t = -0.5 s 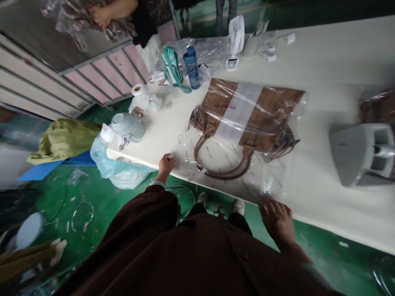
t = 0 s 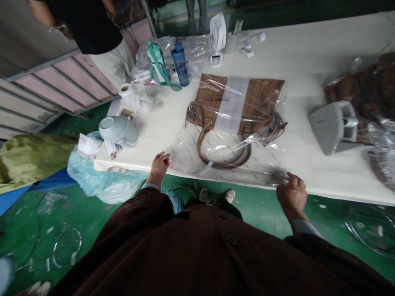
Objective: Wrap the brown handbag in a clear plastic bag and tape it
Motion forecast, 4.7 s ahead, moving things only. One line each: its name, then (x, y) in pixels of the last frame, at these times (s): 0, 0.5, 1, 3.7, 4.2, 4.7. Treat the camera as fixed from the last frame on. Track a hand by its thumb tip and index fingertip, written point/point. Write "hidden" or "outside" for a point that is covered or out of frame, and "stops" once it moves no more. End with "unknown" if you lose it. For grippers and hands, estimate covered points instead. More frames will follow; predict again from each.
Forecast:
brown handbag in clear plastic bag: (232, 118) (232, 117) (232, 117) (237, 115) (241, 107) (240, 111)
left hand: (168, 156)/(166, 152) (217, 177)/(212, 159) (198, 162)/(196, 159) (207, 124)/(201, 127) (200, 136)/(194, 139) (193, 152)/(192, 143)

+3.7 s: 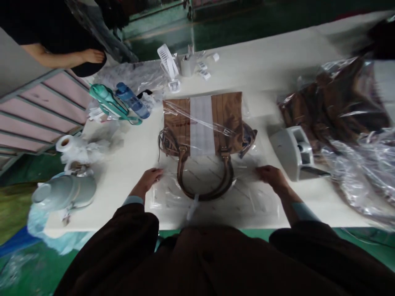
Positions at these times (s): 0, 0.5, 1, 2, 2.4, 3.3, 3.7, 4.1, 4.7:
brown handbag in clear plastic bag: (204, 141) (201, 143) (199, 154) (195, 160) (196, 155) (201, 153) (201, 151) (200, 149) (200, 153)
left hand: (165, 169)/(161, 171) (157, 189)/(152, 192) (154, 207)/(151, 196) (177, 215)/(177, 215) (181, 225)/(181, 222) (190, 221)/(195, 215) (190, 220)/(195, 212) (192, 219)/(198, 214) (193, 222)/(203, 219)
right hand: (256, 167)/(258, 169) (268, 195)/(271, 187) (274, 228)/(282, 221) (190, 218)/(191, 214) (197, 203)/(198, 201) (246, 221)/(247, 222) (256, 226)/(254, 225) (258, 224)/(257, 224) (270, 225)/(275, 213)

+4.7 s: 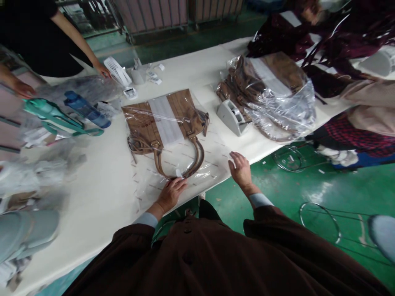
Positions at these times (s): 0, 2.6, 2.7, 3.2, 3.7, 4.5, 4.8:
brown handbag in clear plastic bag: (169, 133) (168, 131) (169, 131) (169, 133) (175, 130) (197, 118) (201, 115)
left hand: (181, 192)/(188, 186) (180, 193)/(186, 186) (180, 193)/(186, 186) (179, 193)/(187, 186) (187, 189)/(192, 180) (262, 135)/(258, 136) (262, 133)/(260, 135)
right hand: (232, 162)/(233, 155) (249, 157)/(248, 158) (248, 157)/(247, 158) (254, 155)/(253, 156) (285, 133)/(282, 137) (267, 146)/(264, 149) (275, 147)/(271, 147)

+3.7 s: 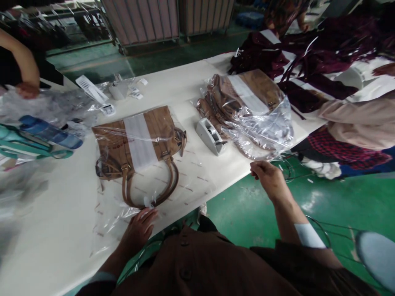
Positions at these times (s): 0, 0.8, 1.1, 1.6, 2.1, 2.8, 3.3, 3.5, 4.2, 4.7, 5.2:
brown handbag in clear plastic bag: (143, 155) (162, 145) (166, 142) (164, 141) (163, 141) (167, 140) (168, 140) (170, 140) (172, 141) (171, 141) (169, 142)
left hand: (151, 224)/(158, 212) (236, 159)/(233, 158) (237, 156)/(235, 157) (236, 157)/(232, 158) (227, 156)/(224, 156) (243, 171)/(242, 172) (241, 187)/(238, 188) (241, 191)/(235, 191) (243, 186)/(244, 188) (240, 183)/(240, 186) (234, 181)/(229, 172)
right hand: (249, 165)/(249, 168) (242, 170)/(239, 173) (250, 170)/(248, 168) (233, 149)/(230, 152) (232, 152)/(233, 156) (247, 180)/(246, 181) (236, 186)/(236, 188) (237, 187)/(237, 190) (249, 187)/(247, 190) (243, 185)/(242, 188) (237, 182)/(240, 183)

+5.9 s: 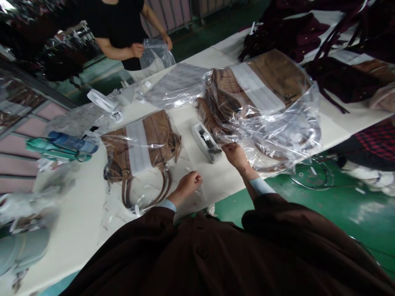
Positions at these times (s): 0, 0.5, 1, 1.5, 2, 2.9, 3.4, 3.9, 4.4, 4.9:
brown handbag in clear plastic bag: (141, 158) (137, 159) (136, 160) (136, 160) (129, 164) (126, 164) (129, 166) (128, 167) (125, 166) (129, 162)
piece of clear tape: hidden hidden hidden hidden hidden hidden (149, 236) (142, 240) (135, 226) (141, 220)
left hand: (201, 181)/(201, 179) (192, 194)/(192, 193) (192, 196)/(193, 196) (191, 198)/(191, 196) (153, 212)/(154, 210) (130, 234)/(135, 230) (136, 231)/(137, 229) (137, 227)/(138, 226) stops
right hand: (222, 147)/(222, 150) (213, 149)/(213, 151) (212, 149)/(213, 152) (219, 156)/(218, 159) (216, 173)/(216, 172) (141, 234)/(147, 233) (146, 243)/(150, 242) (140, 242)/(144, 241) (135, 226)/(138, 224) (141, 224)/(147, 219)

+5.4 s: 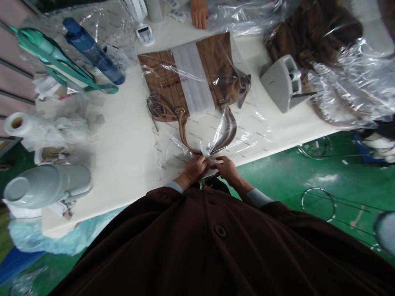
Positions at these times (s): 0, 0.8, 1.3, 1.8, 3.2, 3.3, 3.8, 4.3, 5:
left hand: (209, 167)/(209, 164) (207, 165)/(207, 166) (209, 163)/(209, 164) (208, 161)/(209, 163) (160, 162)/(152, 159) (159, 165)/(155, 163) (155, 169)/(154, 168) (169, 152)/(166, 129) (200, 136)/(202, 127)
right hand: (213, 166)/(215, 159) (214, 163)/(214, 162) (212, 163)/(211, 157) (213, 163)/(211, 162) (208, 169)/(206, 168) (205, 170)/(202, 166) (174, 179)/(167, 159) (183, 150)/(182, 150) (203, 140)/(206, 134)

